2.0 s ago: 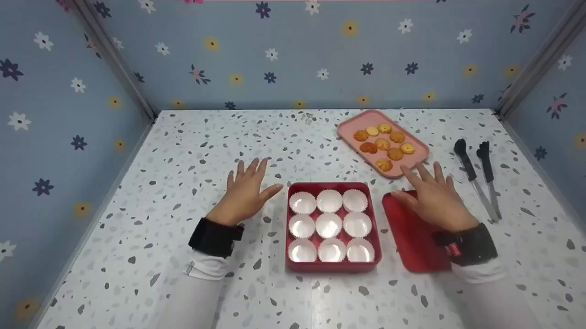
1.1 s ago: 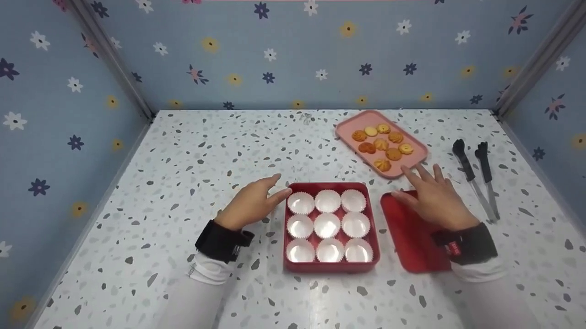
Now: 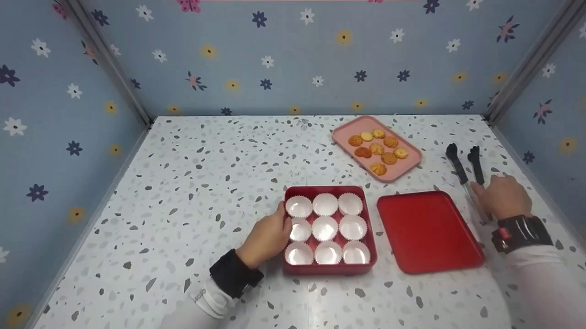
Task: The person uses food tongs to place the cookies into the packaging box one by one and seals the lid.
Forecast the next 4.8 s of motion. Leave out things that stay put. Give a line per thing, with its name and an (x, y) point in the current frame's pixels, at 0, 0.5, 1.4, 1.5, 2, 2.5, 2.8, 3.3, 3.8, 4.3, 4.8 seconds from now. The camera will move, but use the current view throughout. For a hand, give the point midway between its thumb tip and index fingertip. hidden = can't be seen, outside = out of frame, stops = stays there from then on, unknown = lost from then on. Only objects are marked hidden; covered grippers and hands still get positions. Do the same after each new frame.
black-tipped metal food tongs: (473, 182) (473, 181) (413, 136) (403, 137) (382, 141) (382, 141) (382, 141) (381, 138) (370, 161) (356, 196) (341, 203)
golden-brown swirl cookie: (355, 141) (355, 141) (355, 141) (355, 141) hidden hidden hidden hidden (321, 150) (304, 191) (296, 201)
right hand: (470, 183) (466, 195) (410, 138) (400, 140) (379, 146) (380, 149) (380, 149) (381, 145) (371, 163) (355, 196) (341, 203)

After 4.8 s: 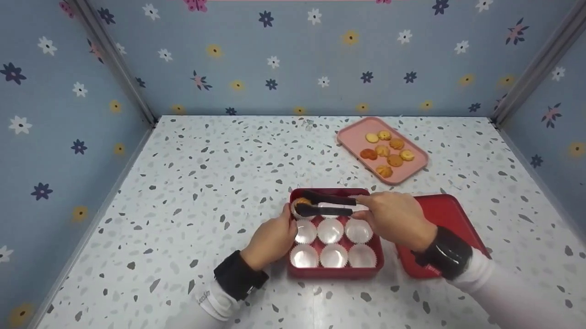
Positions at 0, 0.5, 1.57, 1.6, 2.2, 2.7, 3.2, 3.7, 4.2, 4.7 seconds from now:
black-tipped metal food tongs: (350, 207) (347, 208) (380, 169) (383, 165) (417, 142) (403, 140) (399, 140) (399, 139) (396, 135) (391, 134)
right hand: (348, 205) (342, 204) (377, 171) (381, 167) (413, 142) (400, 145) (397, 146) (396, 143) (394, 141) (388, 138)

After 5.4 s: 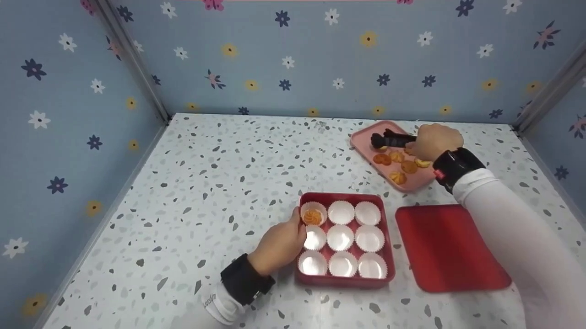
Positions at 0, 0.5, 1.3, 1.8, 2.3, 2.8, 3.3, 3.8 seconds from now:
black-tipped metal food tongs: (408, 142) (411, 143) (405, 172) (393, 207) (388, 213) (385, 216) (385, 215) (427, 168)
pale yellow round cookie: hidden hidden (354, 163) (343, 202) (339, 206) (341, 212) (338, 218) (338, 218)
right hand: (407, 142) (410, 148) (403, 172) (393, 208) (391, 217) (385, 220) (384, 218) (423, 169)

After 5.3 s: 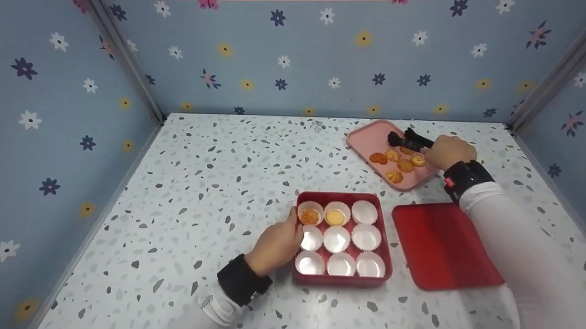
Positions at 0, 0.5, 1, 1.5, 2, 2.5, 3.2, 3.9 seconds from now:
black-tipped metal food tongs: (425, 146) (420, 144) (419, 143) (421, 145) (418, 187) (413, 213) (407, 215) (406, 215)
yellow swirl cookie: hidden hidden hidden hidden (360, 177) (361, 204) (361, 209) (360, 214)
right hand: (423, 150) (419, 149) (417, 148) (414, 146) (414, 185) (414, 218) (408, 220) (407, 220)

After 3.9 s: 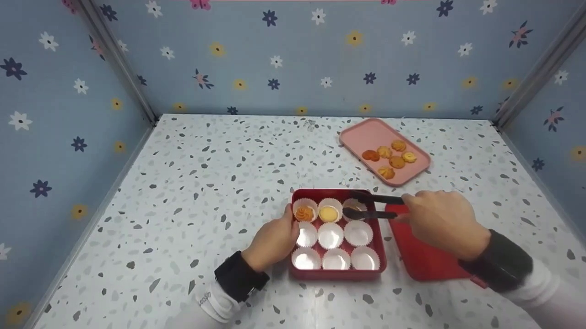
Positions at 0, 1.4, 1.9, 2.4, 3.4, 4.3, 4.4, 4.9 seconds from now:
black-tipped metal food tongs: (398, 208) (423, 157) (408, 156) (407, 159) (409, 156) (390, 141) stops
right hand: (399, 214) (419, 157) (405, 160) (402, 163) (406, 163) (390, 135) stops

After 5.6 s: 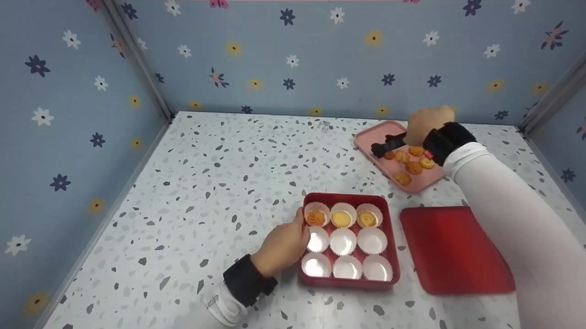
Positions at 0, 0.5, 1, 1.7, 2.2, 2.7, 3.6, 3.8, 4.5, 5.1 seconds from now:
black-tipped metal food tongs: (406, 139) (407, 139) (410, 138) (410, 143) (390, 187) (365, 218) (360, 225) (358, 225) (361, 222) (411, 172)
dark reddish-brown cookie: (379, 151) (383, 152) (385, 151) (372, 156) (343, 197) (317, 228) (314, 232) (313, 233) (314, 235) (315, 241)
right hand: (408, 134) (408, 134) (410, 133) (413, 144) (395, 190) (369, 219) (362, 228) (360, 228) (363, 225) (409, 171)

